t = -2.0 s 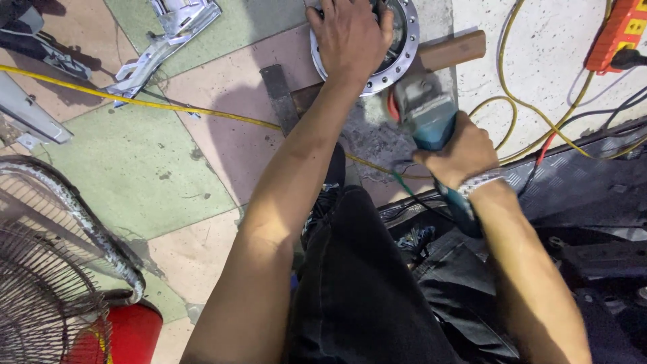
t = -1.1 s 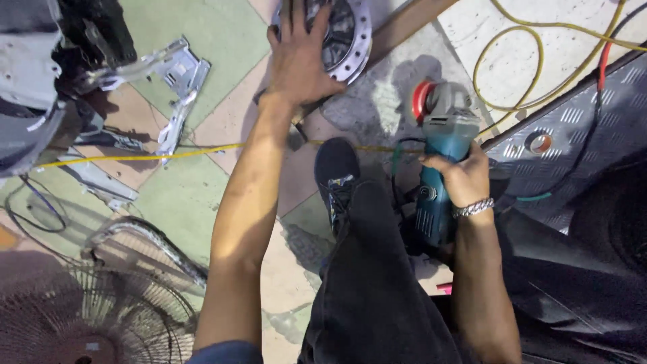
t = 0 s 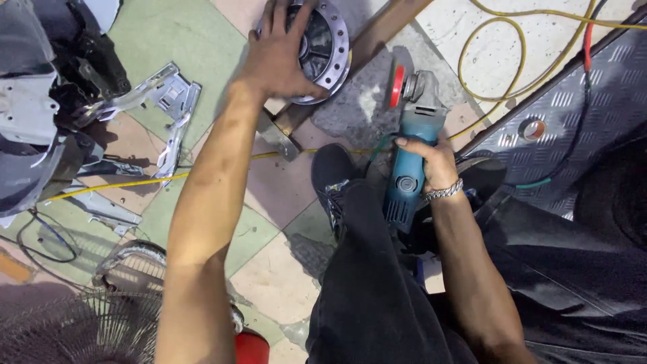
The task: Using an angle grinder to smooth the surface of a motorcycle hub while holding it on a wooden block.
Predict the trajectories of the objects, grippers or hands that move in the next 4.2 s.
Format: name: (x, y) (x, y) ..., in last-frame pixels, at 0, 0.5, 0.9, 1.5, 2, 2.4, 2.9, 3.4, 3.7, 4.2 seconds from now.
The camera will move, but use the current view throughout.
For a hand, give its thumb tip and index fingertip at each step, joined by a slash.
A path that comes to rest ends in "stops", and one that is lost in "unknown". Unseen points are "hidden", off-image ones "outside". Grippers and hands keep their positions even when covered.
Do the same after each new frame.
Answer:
teal angle grinder: (417, 136) (437, 110) (405, 109) (380, 115) (417, 89) (557, 9) (425, 89) (408, 91) (412, 91) (416, 82)
silver motorcycle wheel hub: (301, 49) (308, 45) (309, 53) (324, 61) (317, 62) (311, 55) (310, 65) stops
left hand: (318, 96)/(311, 0) (344, 81)/outside (329, 100)/(302, 2) (331, 116)/(309, 18) (335, 107)/(299, 13) (325, 101)/(295, 0) (329, 121)/(300, 24) (331, 119)/(303, 24) (333, 118)/(304, 19) (333, 117)/(304, 19)
right hand: (405, 143)/(416, 126) (432, 113)/(428, 106) (401, 110)/(395, 110) (359, 121)/(373, 111) (398, 91)/(404, 80) (529, 5)/(534, 10) (405, 102)/(411, 89) (381, 95)/(393, 88) (385, 95)/(399, 84) (389, 87)/(406, 71)

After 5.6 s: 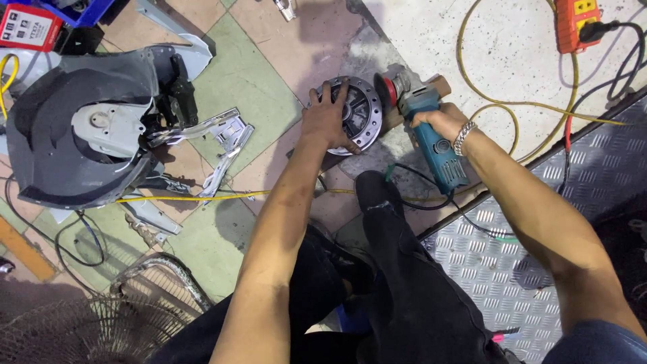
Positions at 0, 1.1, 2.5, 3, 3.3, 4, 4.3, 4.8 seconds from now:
teal angle grinder: (427, 126) (417, 157) (402, 173) (391, 182) (392, 181) (413, 152) (411, 151) (421, 145)
left hand: (358, 153)/(345, 82) (346, 150)/(359, 73) (342, 151)/(353, 74) (345, 144)/(355, 76) stops
right hand: (411, 125)/(422, 120) (412, 153)/(409, 152) (401, 166)/(392, 172) (391, 173)/(381, 178) (393, 174)/(384, 177) (411, 148)/(405, 154) (409, 146)/(403, 151) (412, 143)/(414, 144)

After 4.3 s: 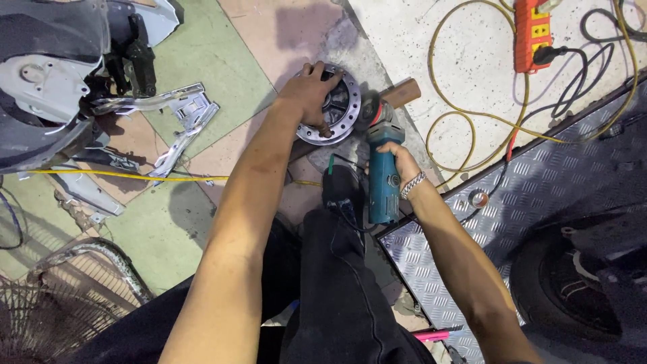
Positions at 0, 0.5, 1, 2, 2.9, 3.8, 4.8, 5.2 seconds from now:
teal angle grinder: (383, 155) (393, 150) (388, 159) (395, 156) (393, 168) (400, 167) (388, 172) (384, 173)
right hand: (382, 149)/(375, 153) (385, 147)/(386, 148) (384, 155)/(380, 158) (388, 154)/(385, 157) (387, 165)/(385, 166) (385, 163)/(390, 163) (385, 166)/(381, 168) (382, 168)/(374, 174)

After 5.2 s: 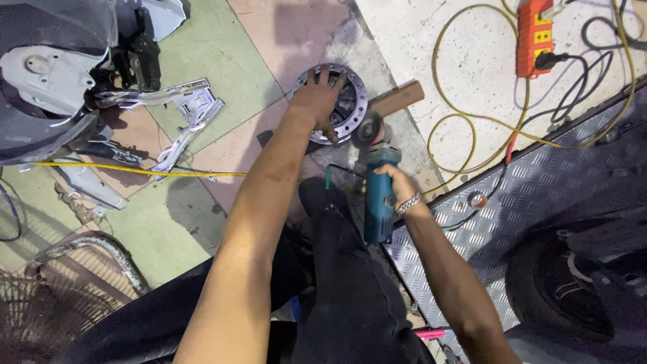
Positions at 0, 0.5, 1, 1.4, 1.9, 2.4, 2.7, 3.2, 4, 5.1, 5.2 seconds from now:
teal angle grinder: (381, 175) (366, 179) (366, 178) (372, 178) (387, 175) (387, 176) (382, 182) (383, 182) (392, 178) (386, 184) (386, 187)
left hand: (328, 142)/(344, 71) (335, 140)/(343, 73) (336, 140)/(344, 73) (337, 140)/(344, 74) (330, 140)/(347, 70) (329, 139)/(346, 69) (333, 139)/(344, 67) (340, 133)/(339, 65) stops
right hand: (379, 170)/(371, 175) (363, 175)/(359, 175) (362, 173)/(363, 174) (365, 173)/(367, 174) (383, 172)/(381, 174) (381, 172)/(379, 174) (380, 178)/(375, 179) (382, 179)/(376, 183) (391, 176)/(386, 175) (384, 181)/(378, 184) (384, 183)/(378, 185)

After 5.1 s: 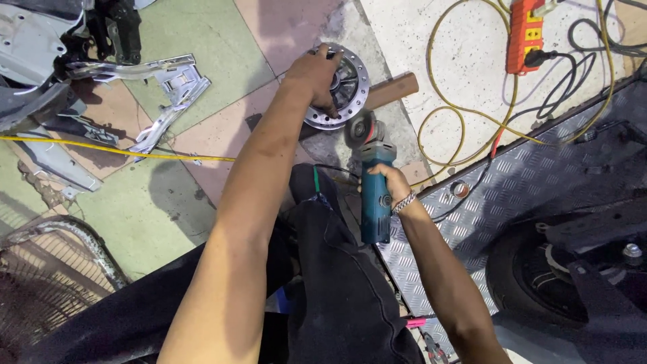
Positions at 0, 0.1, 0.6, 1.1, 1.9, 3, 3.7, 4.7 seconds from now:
teal angle grinder: (375, 174) (375, 177) (374, 176) (371, 180) (367, 163) (344, 174) (379, 159) (375, 165)
right hand: (374, 171)/(368, 173) (374, 172)/(368, 175) (372, 172)/(368, 173) (371, 175)/(365, 177) (368, 156)/(360, 160) (346, 165)/(340, 169) (375, 155)/(371, 158) (369, 160)/(366, 163)

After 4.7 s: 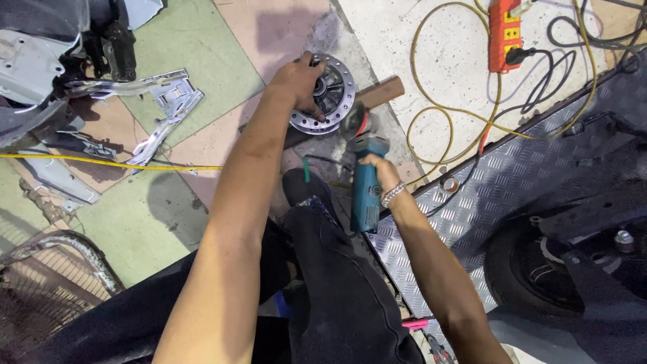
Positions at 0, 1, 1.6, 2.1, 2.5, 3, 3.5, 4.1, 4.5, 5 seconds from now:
teal angle grinder: (368, 165) (378, 174) (385, 152) (386, 146) (386, 151) (382, 162) (380, 164) (377, 170) (377, 168) (376, 173)
right hand: (362, 160)/(360, 163) (378, 171)/(372, 171) (380, 149)/(377, 150) (381, 143)/(378, 145) (378, 149)/(377, 151) (375, 160)/(373, 161) (375, 162)/(371, 164) (374, 168)/(369, 170) (373, 166)/(368, 169) (371, 172)/(367, 174)

